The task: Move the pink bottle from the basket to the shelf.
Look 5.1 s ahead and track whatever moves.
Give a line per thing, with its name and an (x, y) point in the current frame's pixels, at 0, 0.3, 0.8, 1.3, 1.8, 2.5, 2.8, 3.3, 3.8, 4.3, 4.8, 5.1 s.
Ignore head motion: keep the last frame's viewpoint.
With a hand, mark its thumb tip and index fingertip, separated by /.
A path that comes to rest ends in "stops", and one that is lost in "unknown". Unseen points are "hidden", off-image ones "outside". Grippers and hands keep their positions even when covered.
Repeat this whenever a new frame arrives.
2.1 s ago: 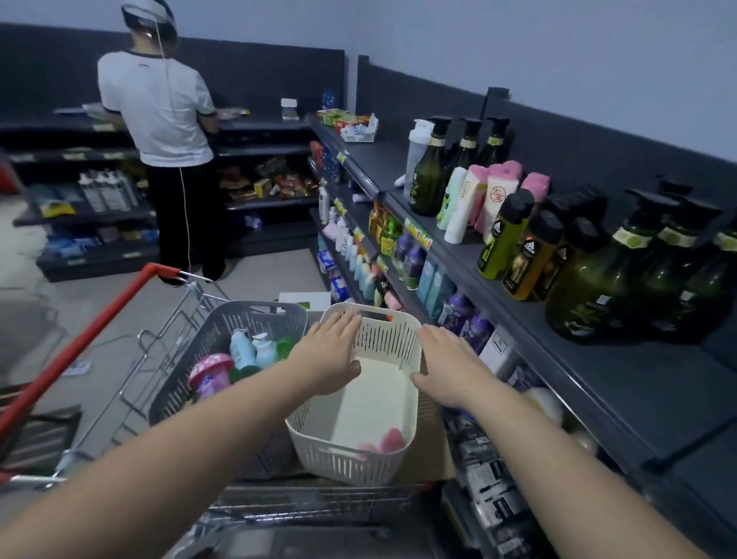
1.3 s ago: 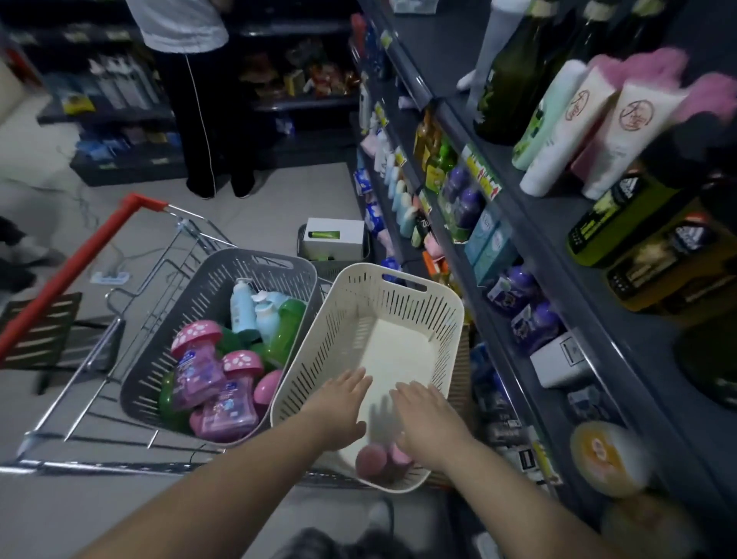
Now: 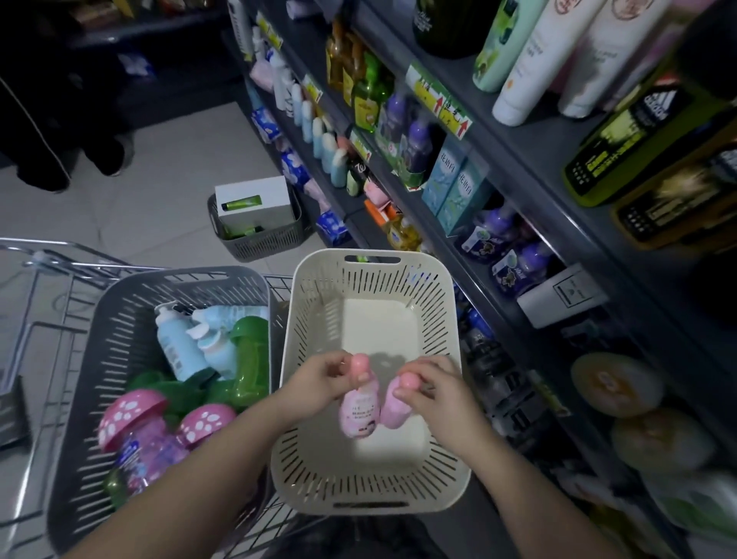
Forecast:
small pink bottle: (359, 403) (368, 406) (422, 420) outside outside hidden hidden outside outside outside outside outside
small pink bottle: (398, 400) (424, 403) (494, 438) outside outside hidden hidden hidden hidden hidden hidden hidden
left hand: (369, 378)/(366, 373) (383, 357)/(385, 362) (445, 345)/(436, 380) (693, 495)/(652, 514) outside unknown
right hand: (398, 392)/(395, 377) (444, 347)/(433, 332) (525, 362)/(492, 347) outside outside unknown

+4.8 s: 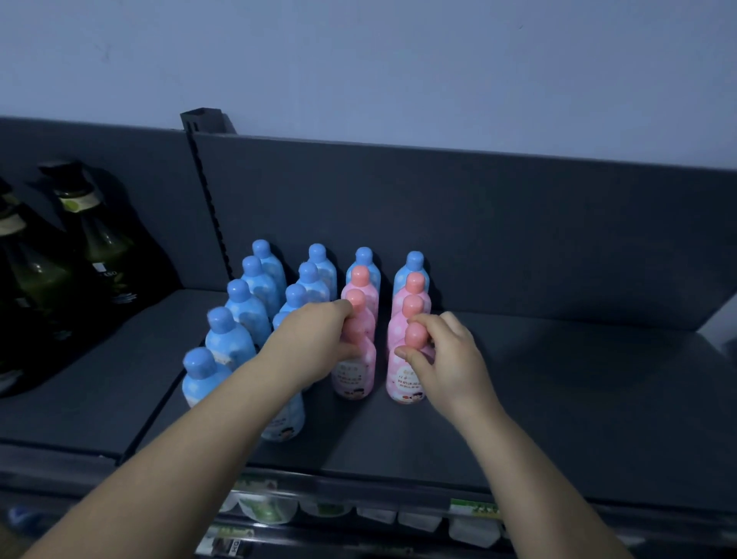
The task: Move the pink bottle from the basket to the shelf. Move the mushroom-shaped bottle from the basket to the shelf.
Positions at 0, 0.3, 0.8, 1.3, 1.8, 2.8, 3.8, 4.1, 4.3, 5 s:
left hand: (359, 339)/(347, 326) (359, 340)/(344, 326) (359, 344)/(340, 333) (308, 321)/(290, 269) (11, 465)/outside unknown
right hand: (400, 346)/(410, 330) (399, 347)/(413, 309) (399, 347)/(409, 311) (356, 327)/(366, 278) (105, 398)/(87, 316) outside outside outside outside outside

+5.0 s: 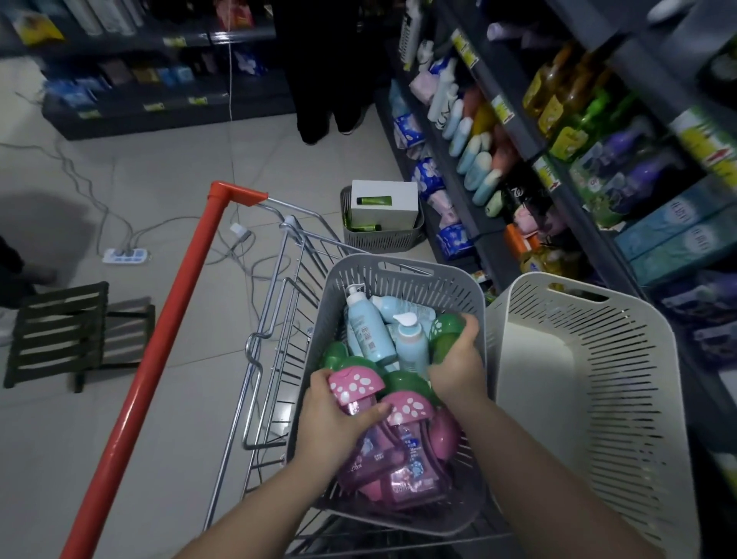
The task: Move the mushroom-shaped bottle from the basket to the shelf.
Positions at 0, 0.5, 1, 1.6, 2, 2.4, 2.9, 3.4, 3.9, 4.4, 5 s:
pink mushroom-shaped bottle: (364, 424) (367, 375) (449, 389) outside outside hidden hidden hidden hidden hidden hidden
green mushroom-shaped bottle: (446, 338) (467, 366) (565, 429) outside outside hidden hidden hidden hidden hidden hidden
left hand: (396, 412)/(340, 375) (386, 366)/(356, 327) (475, 383)/(453, 325) outside outside unknown
right hand: (432, 362)/(465, 313) (472, 392)/(462, 342) (571, 418)/(562, 373) outside outside unknown

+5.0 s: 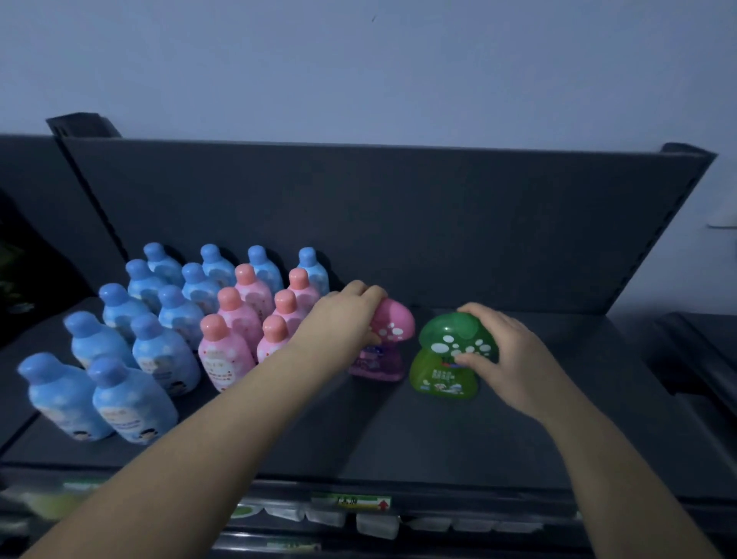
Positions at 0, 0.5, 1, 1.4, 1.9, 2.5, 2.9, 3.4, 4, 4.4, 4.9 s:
pink mushroom-shaped bottle: (383, 340) (377, 296) (371, 287) (371, 284) (375, 283) (361, 286) (361, 286) (361, 286) hidden hidden hidden
green mushroom-shaped bottle: (451, 355) (439, 298) (434, 286) (430, 283) (427, 279) (428, 282) (428, 282) hidden hidden hidden hidden
left hand: (376, 331)/(382, 294) (363, 285)/(365, 259) (359, 279)/(358, 248) (360, 277)/(355, 246) (355, 274)/(356, 249) (370, 267)/(345, 217) (248, 280)/(237, 225) outside unknown
right hand: (457, 358)/(455, 321) (448, 297)/(447, 262) (450, 290)/(445, 247) (432, 277)/(445, 243) (433, 279)/(444, 246) (424, 270)/(441, 235) (312, 270)/(324, 231) outside outside unknown

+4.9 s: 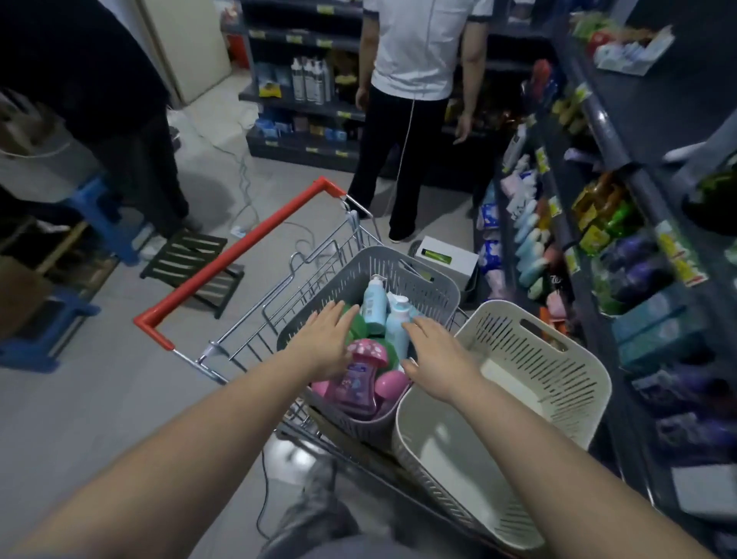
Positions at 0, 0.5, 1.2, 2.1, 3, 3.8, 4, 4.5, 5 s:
pink mushroom-shaped bottle: (360, 376) (360, 376) (351, 364) (336, 345) (341, 346) (375, 310) (387, 316) (464, 410) outside
pink mushroom-shaped bottle: (391, 386) (391, 386) (378, 381) (360, 338) (376, 348) (423, 352) (438, 363) (535, 507) outside
left hand: (357, 351)/(358, 301) (367, 368)/(375, 331) (355, 361)/(364, 334) (349, 348)/(358, 323) (355, 347)/(365, 326) (390, 296)/(399, 300) (407, 304)/(414, 305) (502, 401)/(504, 391) outside
right hand: (398, 359)/(403, 315) (372, 362)/(383, 334) (388, 378)/(394, 380) (361, 358)/(375, 321) (377, 366)/(382, 347) (473, 352)/(454, 351) (487, 363)/(450, 353) (593, 489)/(577, 484) outside

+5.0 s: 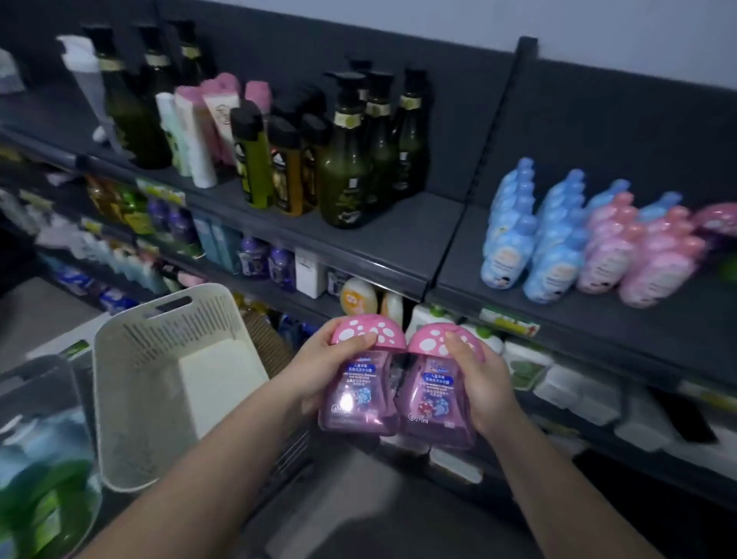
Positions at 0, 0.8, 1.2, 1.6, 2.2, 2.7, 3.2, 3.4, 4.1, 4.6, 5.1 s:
pink mushroom-shaped bottle: (364, 375) (629, 331) (714, 305) outside outside outside outside outside outside stops
pink mushroom-shaped bottle: (440, 384) (692, 406) outside outside outside outside outside outside outside outside outside
left hand: (376, 342)/(367, 327) (650, 314)/(635, 299) (736, 288)/(726, 274) outside outside outside outside/(735, 218) outside (730, 222)/outside outside outside
right hand: (444, 337)/(439, 341) (728, 361)/(717, 365) outside outside outside outside outside outside outside outside outside

